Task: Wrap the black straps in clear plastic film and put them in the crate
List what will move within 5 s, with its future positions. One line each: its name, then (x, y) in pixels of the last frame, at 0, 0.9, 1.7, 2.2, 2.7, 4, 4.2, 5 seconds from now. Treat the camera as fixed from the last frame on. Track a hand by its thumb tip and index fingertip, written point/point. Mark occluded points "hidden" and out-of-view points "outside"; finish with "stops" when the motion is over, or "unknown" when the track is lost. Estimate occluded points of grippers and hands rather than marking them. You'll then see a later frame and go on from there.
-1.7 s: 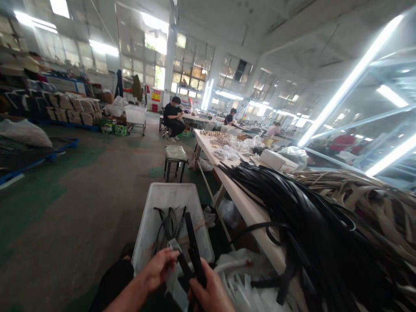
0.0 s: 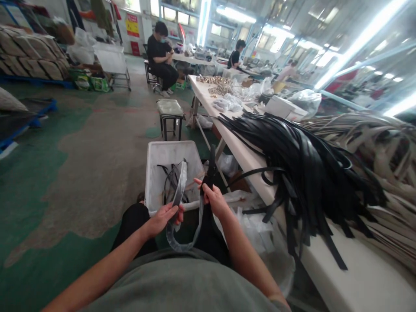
bunch of black straps: (210, 173) (183, 183) (202, 171) (181, 188) (218, 187) (187, 182) (182, 183) (194, 177)
black strap: (181, 247) (188, 232) (189, 225) (194, 219) (199, 213) hidden hidden hidden
clear plastic sleeve: (173, 237) (188, 229) (189, 225) hidden hidden hidden hidden hidden
left hand: (180, 206)/(184, 210) (182, 179)/(182, 181) (189, 191)/(192, 194) unknown
right hand: (202, 184)/(196, 183) (181, 206)/(181, 210) (190, 195)/(187, 191) (186, 214)/(188, 209) (207, 207)/(205, 205) (176, 205)/(176, 205) (176, 207)/(177, 211) (192, 193)/(187, 195)

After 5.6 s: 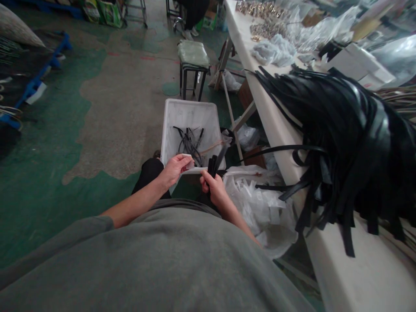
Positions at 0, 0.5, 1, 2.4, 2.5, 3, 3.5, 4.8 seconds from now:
bunch of black straps: (216, 162) (210, 152) (210, 155) (210, 151) (205, 148) (206, 147) (204, 153) (212, 149)
black strap: hidden hidden (195, 165) (202, 164) (199, 161) (197, 159) (201, 170) (209, 170)
clear plastic sleeve: (184, 165) (188, 162) (180, 161) (188, 157) (187, 153) (185, 146) (187, 158) (194, 160)
left hand: (193, 156)/(190, 159) (196, 162)/(196, 163) (186, 150)/(185, 155) (196, 163)/(192, 165) (198, 165)/(195, 166) (200, 164)/(200, 166) (201, 169)/(199, 168) (202, 166)/(204, 163)
right hand: (201, 171)/(202, 177) (198, 166)/(198, 170) (196, 171)/(198, 175) (205, 172)/(203, 162) (203, 171)/(201, 162) (200, 166)/(196, 162) (205, 173)/(202, 161) (211, 173)/(209, 161)

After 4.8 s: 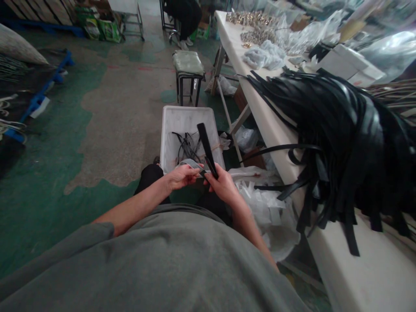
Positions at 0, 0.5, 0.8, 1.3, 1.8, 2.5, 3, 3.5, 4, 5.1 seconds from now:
bunch of black straps: (208, 153) (226, 159) (236, 155) (216, 174) (220, 176) (196, 150) (271, 161) (279, 196) (292, 221) (264, 191)
black strap: (203, 173) (205, 174) (206, 176) (202, 175) (179, 182) (201, 190) (209, 194) (192, 143) (213, 156) hidden
clear plastic sleeve: (189, 164) (186, 161) (191, 165) (197, 167) (179, 182) (199, 193) (206, 198) (195, 151) (214, 158) hidden
left hand: (200, 169)/(201, 166) (195, 166)/(197, 162) (198, 168)/(202, 164) (196, 165)/(203, 158) (178, 129)/(180, 131) (204, 174)/(204, 168) (204, 196)/(203, 201) (189, 117)/(182, 109) (243, 194)/(241, 193) (209, 176)/(210, 180)
right hand: (208, 176)/(206, 164) (212, 179)/(210, 176) (214, 173)/(208, 167) (208, 185)/(204, 183) (208, 191)/(204, 190) (199, 166)/(194, 165) (239, 178)/(232, 175) (256, 210)/(247, 194) (273, 226)/(260, 215) (241, 202)/(234, 199)

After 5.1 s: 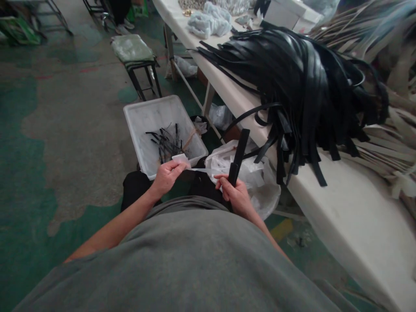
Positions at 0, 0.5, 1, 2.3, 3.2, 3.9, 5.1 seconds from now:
bunch of black straps: (237, 160) (150, 136) (153, 156) (169, 140) (168, 158) (170, 161) (162, 145)
black strap: hidden hidden hidden hidden (167, 171) (173, 171) (174, 159)
clear plastic sleeve: (192, 167) (152, 163) (139, 151) (170, 167) (154, 166) (155, 163) (158, 151)
left hand: (184, 165)/(187, 167) (147, 148)/(149, 149) (121, 114)/(123, 120) (177, 175)/(178, 178) (157, 160)/(157, 163) (163, 163)/(160, 166) (172, 154)/(169, 156)
right hand: (220, 177)/(214, 177) (153, 173)/(158, 170) (156, 183)/(160, 185) (167, 159)/(168, 166) (169, 178)/(173, 182) (180, 175)/(174, 167) (178, 160)/(174, 148)

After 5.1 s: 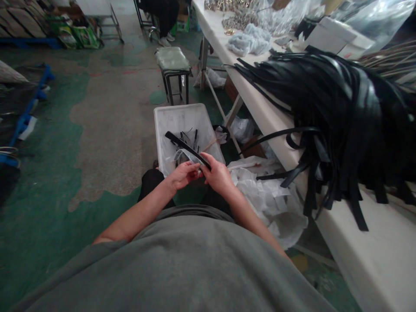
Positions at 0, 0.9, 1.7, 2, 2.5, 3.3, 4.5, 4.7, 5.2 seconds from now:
bunch of black straps: (190, 152) (203, 149) (211, 186) (239, 151) (213, 167) (242, 189) (207, 142) (196, 136) (205, 128)
black strap: (198, 167) (203, 177) (179, 184) (185, 213) (201, 197) (197, 157) hidden hidden hidden
clear plastic sleeve: (185, 157) (192, 168) (179, 184) (183, 212) (199, 204) (194, 153) hidden hidden hidden
clear plastic sleeve: hidden hidden hidden hidden hidden hidden (200, 166) (189, 174) (196, 169)
left hand: (197, 162)/(193, 163) (198, 168)/(195, 169) (169, 136)/(173, 133) (190, 169)/(196, 168) (217, 190)/(220, 185) unknown
right hand: (203, 169)/(201, 157) (202, 167)/(199, 165) (208, 205)/(205, 212) (223, 169)/(213, 168) (215, 179)/(206, 177) (239, 205)/(235, 191) (196, 163)/(199, 169) (191, 156)/(193, 161) (198, 147)/(198, 153)

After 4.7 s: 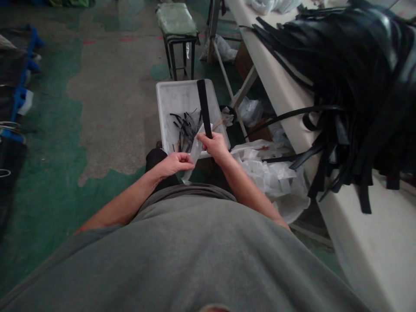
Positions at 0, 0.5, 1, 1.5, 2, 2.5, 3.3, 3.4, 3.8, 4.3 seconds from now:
bunch of black straps: (205, 111) (215, 102) (210, 130) (205, 157) (201, 157) (199, 161) (202, 158) (206, 157) (208, 159) (208, 150)
clear plastic sleeve: (196, 152) (202, 147) (202, 146) (185, 149) (182, 144) (181, 145) (188, 143) (184, 144) (186, 143) (192, 143)
left hand: (195, 167)/(191, 166) (195, 181)/(197, 181) (200, 178)/(203, 179) (187, 146)/(188, 148) (186, 143)/(186, 144) (185, 143)/(186, 144) (200, 154)/(198, 156) (201, 155)/(198, 157) (201, 152)/(199, 152) (203, 148)/(201, 149)
right hand: (198, 133)/(199, 139) (205, 124)/(205, 130) unknown

